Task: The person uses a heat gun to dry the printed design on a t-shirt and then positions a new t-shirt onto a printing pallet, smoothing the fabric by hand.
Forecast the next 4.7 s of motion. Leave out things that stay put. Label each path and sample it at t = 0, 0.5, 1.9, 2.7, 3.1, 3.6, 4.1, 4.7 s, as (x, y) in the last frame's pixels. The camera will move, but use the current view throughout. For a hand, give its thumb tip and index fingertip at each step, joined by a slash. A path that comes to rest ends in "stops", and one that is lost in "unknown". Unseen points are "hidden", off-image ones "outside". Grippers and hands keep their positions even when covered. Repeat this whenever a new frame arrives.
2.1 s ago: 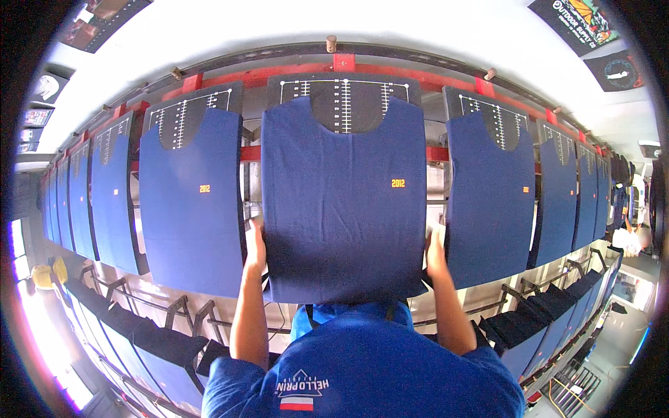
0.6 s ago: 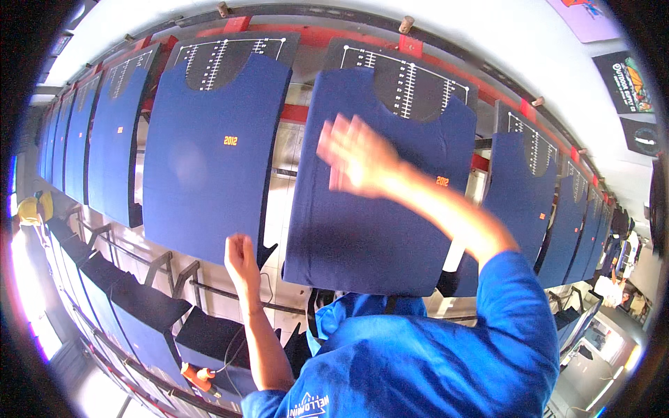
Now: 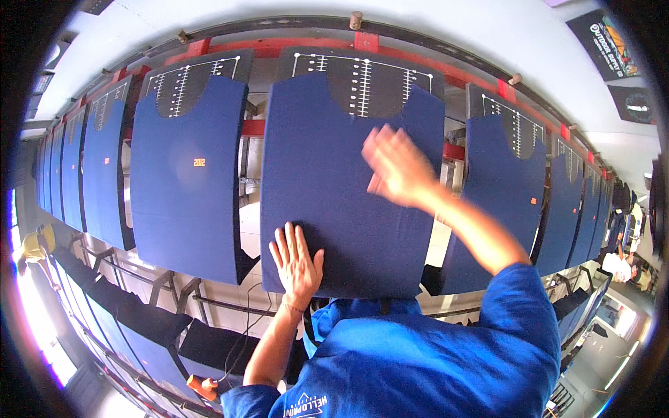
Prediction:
navy t-shirt panel with orange 2012 print: (188, 183) (188, 183) (125, 115) (183, 184) (208, 180) (212, 192) (212, 196) (209, 186)
left hand: (319, 249)/(294, 227) (399, 149)/(386, 115) (58, 145)/(59, 129) (115, 223)/(113, 231) (146, 262)/(145, 269) (152, 272)/(154, 267) (157, 108)/(156, 100) (158, 89)/(154, 89)
right hand: (375, 187)/(373, 148) (366, 296)/(364, 265) (196, 69)/(202, 16) (261, 251)/(265, 256) (272, 294)/(274, 302) (265, 294)/(272, 297) (232, 107)/(237, 95) (236, 75)/(244, 73)

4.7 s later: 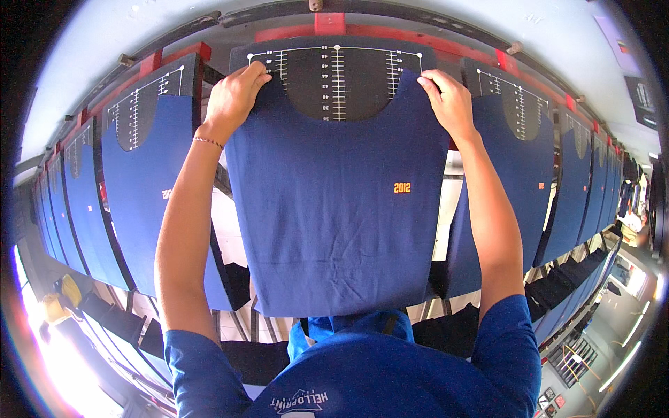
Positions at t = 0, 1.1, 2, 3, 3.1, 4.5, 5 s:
navy t-shirt panel with orange 2012 print: (337, 204) (336, 199) (339, 197) (323, 205) (322, 204) (293, 251) (293, 251)
left hand: (269, 77)/(257, 77) (248, 267)/(262, 265) (247, 258)/(262, 254) (224, 105)/(218, 105) (221, 105)/(216, 108) (315, 384)/(313, 377) (382, 405)/(385, 400)
right hand: (422, 80)/(425, 78) (431, 267)/(413, 263) (430, 268)/(433, 254) (252, 117)/(252, 73) (244, 108)/(249, 65) (255, 335)/(242, 320) (338, 395)/(328, 384)

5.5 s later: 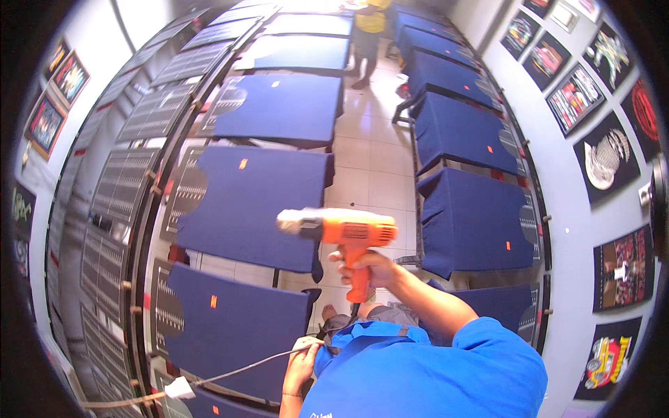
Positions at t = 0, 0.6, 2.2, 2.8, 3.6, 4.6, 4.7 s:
orange corded heat gun: (350, 234) (538, 216) (560, 207) (558, 214) stops
left hand: (316, 344)/(321, 343) (355, 117)/(354, 128) (451, 23)/(452, 30) (402, 23)/(409, 26) (473, 44)/(467, 53) stops
right hand: (355, 265)/(337, 250) (510, 245)/(507, 241) (521, 235)/(518, 238) (529, 244)/(523, 250) stops

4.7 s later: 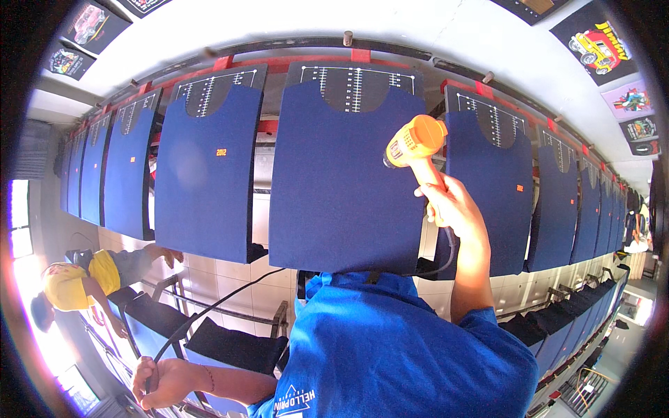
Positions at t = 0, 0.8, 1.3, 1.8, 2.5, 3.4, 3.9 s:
orange corded heat gun: (417, 144) (427, 147) (283, 147) (177, 135) (195, 136) stops
left hand: (144, 409)/(137, 375) (127, 400)/(120, 364) (86, 365)/(86, 343) (75, 329)/(75, 315) (71, 332)/(65, 310) (69, 324)/(73, 316) (69, 325)/(76, 320)
right hand: (422, 186)/(422, 190) (430, 186)/(428, 187) (284, 192)/(293, 189) (177, 167)/(191, 169) (194, 170)/(206, 169) stops

